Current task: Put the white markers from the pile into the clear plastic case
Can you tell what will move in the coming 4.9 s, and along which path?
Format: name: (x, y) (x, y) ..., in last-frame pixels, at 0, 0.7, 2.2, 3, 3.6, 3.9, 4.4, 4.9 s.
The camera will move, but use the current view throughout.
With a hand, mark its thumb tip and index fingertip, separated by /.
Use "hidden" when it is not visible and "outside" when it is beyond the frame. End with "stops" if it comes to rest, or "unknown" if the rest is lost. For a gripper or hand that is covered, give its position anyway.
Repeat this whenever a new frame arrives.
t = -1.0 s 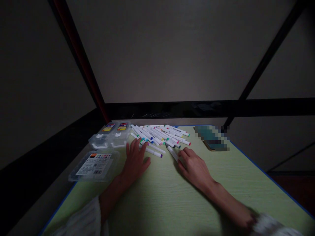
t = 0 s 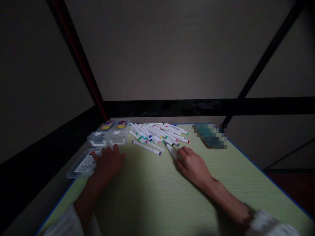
clear plastic case with white label: (92, 163) (96, 164) (118, 167) (140, 166) (147, 166) (147, 166) (150, 167) (153, 161)
left hand: (123, 154)/(116, 148) (123, 154)/(122, 152) (126, 154)/(120, 147) (138, 157)/(137, 149) (143, 158)/(141, 150) (143, 157)/(139, 148) (142, 156)/(140, 149) (143, 154)/(140, 142)
right hand: (179, 159)/(178, 159) (180, 160)/(179, 159) (180, 160)/(178, 159) (178, 161)/(177, 160) (171, 164)/(173, 167) (168, 167)/(171, 172) (164, 172)/(169, 176) (167, 169)/(168, 168)

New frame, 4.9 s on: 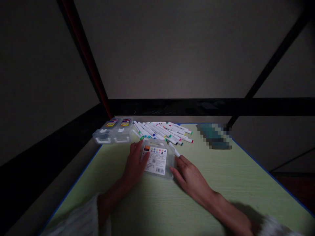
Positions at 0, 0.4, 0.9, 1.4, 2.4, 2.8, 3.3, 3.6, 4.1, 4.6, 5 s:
clear plastic case with white label: (157, 159) (161, 155) (169, 154) (174, 156) (176, 158) (178, 161) (178, 165) stops
left hand: (147, 152)/(144, 140) (150, 153)/(142, 136) (157, 164)/(148, 140) (161, 172)/(153, 146) (161, 174)/(148, 146) (161, 177)/(151, 150) (160, 181)/(150, 153) (160, 182)/(150, 153) (161, 182)/(151, 153) (162, 185)/(156, 160) (163, 184)/(158, 157)
right hand: (171, 167)/(171, 166) (177, 162)/(174, 150) (185, 154)/(183, 147) (190, 149)/(187, 144) (197, 156)/(193, 148) (200, 156)/(193, 153) (202, 160)/(197, 159) (203, 161)/(197, 160) (203, 161)/(197, 161) (203, 153)/(197, 162) (203, 152)/(196, 160)

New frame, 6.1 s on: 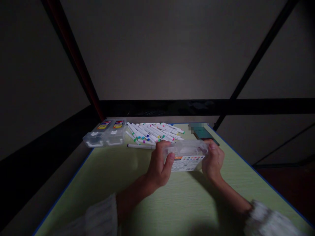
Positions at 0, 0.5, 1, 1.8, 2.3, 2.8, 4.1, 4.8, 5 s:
clear plastic case with white label: (185, 156) (183, 160) (182, 161) (180, 162) (179, 161) (184, 154) (179, 150) (180, 150) (176, 150)
left hand: (171, 156)/(172, 145) (170, 162)/(171, 151) (168, 162)/(169, 152) (159, 152)/(164, 156) (160, 150)/(163, 155) unknown
right hand: (211, 145)/(200, 150) (208, 150)/(198, 152) (208, 151)/(197, 153) (201, 153)/(193, 156) (200, 150)/(192, 154) (209, 157)/(200, 153) (199, 144)/(192, 144) (208, 136)/(201, 139) (206, 135)/(200, 138)

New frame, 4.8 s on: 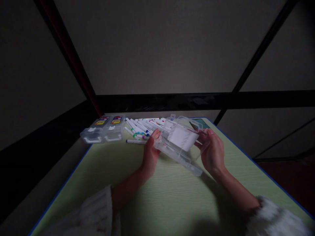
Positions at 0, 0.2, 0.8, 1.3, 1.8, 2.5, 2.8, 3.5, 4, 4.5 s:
clear plastic case with white label: (179, 144) (175, 144) (171, 141) (167, 141) (164, 142) (163, 152) (163, 158) (159, 158) (156, 164) (156, 166)
white marker with gray and blue ends: (173, 153) (173, 153) (173, 153) (173, 153) (173, 153) hidden hidden hidden (169, 144) (174, 143)
left hand: (151, 134)/(159, 129) (144, 130)/(156, 127) (139, 130)/(153, 128) (138, 133)/(146, 132) (137, 133)/(143, 131) (138, 135)/(145, 134) (139, 137)/(146, 138) (136, 135)/(143, 136) (135, 138)/(141, 139) (137, 140)/(143, 141)
right hand: (209, 129)/(202, 132) (207, 128)/(200, 131) (208, 129)/(205, 129) (201, 132)/(199, 131) (194, 134)/(196, 132) (188, 138)/(189, 134) (188, 139)/(190, 138) unknown

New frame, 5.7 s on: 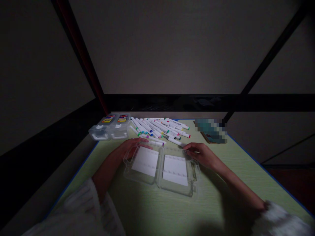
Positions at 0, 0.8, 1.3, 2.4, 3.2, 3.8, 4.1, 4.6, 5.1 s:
clear plastic case with white label: (160, 167) (163, 165) (168, 164) (173, 163) stops
left hand: (143, 139)/(148, 142) (145, 141)/(148, 143) (146, 143)/(146, 148) (148, 146)/(148, 148) (149, 145)/(149, 148) (147, 143)/(147, 147) (139, 139)/(142, 140) (139, 143)/(144, 140) (140, 143)/(144, 140)
right hand: (187, 152)/(183, 151) (192, 151)/(184, 149) (195, 147)/(188, 146) (193, 144)/(189, 144) (193, 145)/(188, 143) (193, 145)/(189, 144) (195, 144)/(190, 144) stops

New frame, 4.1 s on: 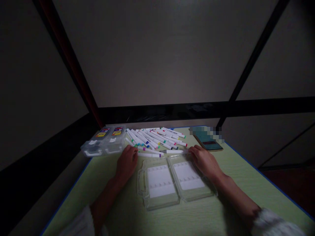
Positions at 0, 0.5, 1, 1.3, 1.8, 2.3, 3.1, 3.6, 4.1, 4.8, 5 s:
white marker with purple cap: (145, 155) (145, 155) (145, 155) (146, 156) (146, 156) (145, 156) (146, 154) (153, 159) (159, 170) (157, 172) (157, 173)
left hand: (136, 153)/(139, 153) (136, 157)/(141, 153) (137, 157)/(141, 153) (137, 158)/(142, 154) (136, 158)/(141, 154) (137, 157)/(141, 155) (136, 155)/(141, 152) (142, 157)/(147, 154) (149, 161)/(155, 159) (147, 158)/(148, 146) (147, 156)/(149, 148)
right hand: (194, 154)/(189, 154) (194, 154)/(190, 155) (194, 153)/(190, 154) (194, 153)/(190, 154) (194, 152)/(190, 153) (194, 152)/(191, 153) (194, 154)/(190, 153) (180, 166)/(174, 159) (170, 188)/(164, 183) (164, 205)/(161, 196) (164, 208)/(161, 198)

